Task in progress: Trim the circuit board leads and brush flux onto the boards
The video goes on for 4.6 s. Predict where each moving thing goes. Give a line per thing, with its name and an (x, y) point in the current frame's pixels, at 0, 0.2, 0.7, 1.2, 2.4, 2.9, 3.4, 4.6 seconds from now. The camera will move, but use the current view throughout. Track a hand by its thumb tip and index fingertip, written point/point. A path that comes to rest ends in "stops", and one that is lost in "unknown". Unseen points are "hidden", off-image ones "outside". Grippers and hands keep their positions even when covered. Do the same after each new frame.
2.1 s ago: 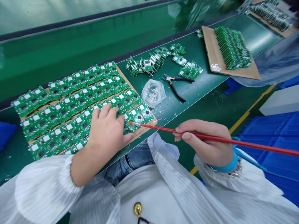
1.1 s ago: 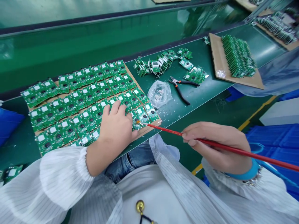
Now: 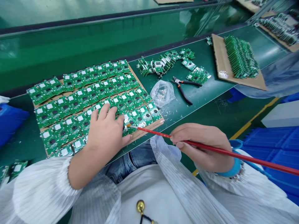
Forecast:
red-handled flux brush: (203, 146) (194, 145) (207, 151) (185, 152) (199, 147) (200, 144) stops
left hand: (128, 134)/(121, 120) (131, 131)/(124, 119) (132, 131)/(125, 119) (121, 136)/(116, 124) (122, 136)/(120, 135) (121, 136)/(119, 136) (119, 134)/(117, 134) (118, 130)/(116, 136)
right hand: (177, 140)/(172, 145) (171, 138)/(167, 143) (181, 142)/(177, 148) (163, 145)/(156, 150) (183, 143)/(180, 147) (185, 143)/(181, 145) (185, 142)/(181, 145) (188, 142)/(185, 145)

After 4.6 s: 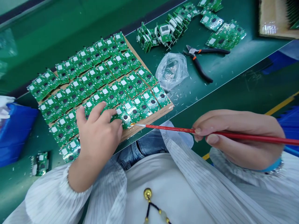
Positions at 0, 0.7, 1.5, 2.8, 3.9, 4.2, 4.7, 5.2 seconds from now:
red-handled flux brush: (222, 135) (229, 135) (242, 137) (241, 136) (242, 137) (244, 136) (244, 136) (243, 134)
right hand: (204, 134)/(200, 139) (210, 134)/(208, 139) (219, 134)/(220, 142) (220, 134)/(222, 140) (217, 134)/(222, 140) (221, 134)/(228, 139) (222, 133)/(226, 139) (222, 133)/(226, 136)

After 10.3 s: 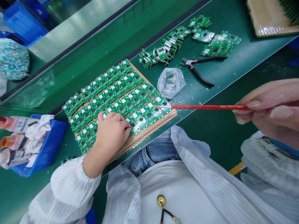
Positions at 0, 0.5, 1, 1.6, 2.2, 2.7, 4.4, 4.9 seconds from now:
red-handled flux brush: hidden (244, 109) (238, 111) (237, 112) (236, 112) (235, 112) (235, 113) (206, 123)
left hand: (128, 126)/(128, 129) (131, 126)/(127, 129) (131, 127)/(127, 130) (128, 126)/(126, 130) (130, 127)/(127, 132) (128, 129)/(126, 135) (121, 147)/(119, 151) unknown

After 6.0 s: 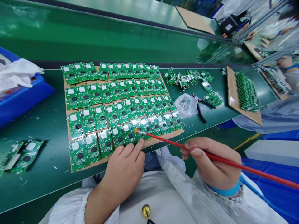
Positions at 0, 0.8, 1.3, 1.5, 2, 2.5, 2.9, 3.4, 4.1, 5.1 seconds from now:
red-handled flux brush: (210, 157) (214, 164) (212, 167) (220, 168) (202, 173) (207, 182) (220, 170) hidden hidden hidden
left hand: (141, 158)/(141, 157) (140, 157)/(140, 155) (140, 157)/(140, 154) (141, 157)/(140, 155) (133, 163)/(132, 164) (131, 163)/(131, 161) (129, 167)/(131, 166) outside (4, 177)/(16, 182) outside/(11, 184)
right hand: (190, 149)/(187, 154) (200, 159)/(197, 160) (193, 160)/(192, 167) (204, 158)/(201, 163) (181, 162)/(178, 169) (187, 170)/(184, 177) (199, 159)/(201, 168) unknown

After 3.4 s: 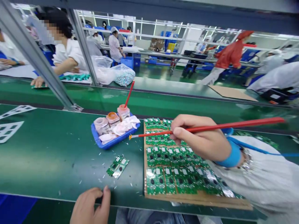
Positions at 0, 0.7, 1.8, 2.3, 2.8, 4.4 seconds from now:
red-handled flux brush: (199, 129) (104, 109) (111, 93) (143, 93) outside outside
left hand: (104, 187)/(103, 196) (101, 174)/(100, 183) (97, 176)/(98, 183) (97, 173)/(97, 179) (153, 182)/(150, 178) (186, 187)/(185, 177)
right hand: (173, 128)/(177, 138) (98, 113)/(102, 117) (102, 99)/(108, 105) (129, 96)/(132, 103) (292, 211)/(287, 217) outside

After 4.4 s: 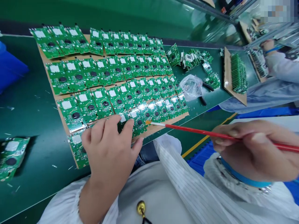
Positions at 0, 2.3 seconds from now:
left hand: (132, 133)/(131, 124) (111, 143)/(105, 131)

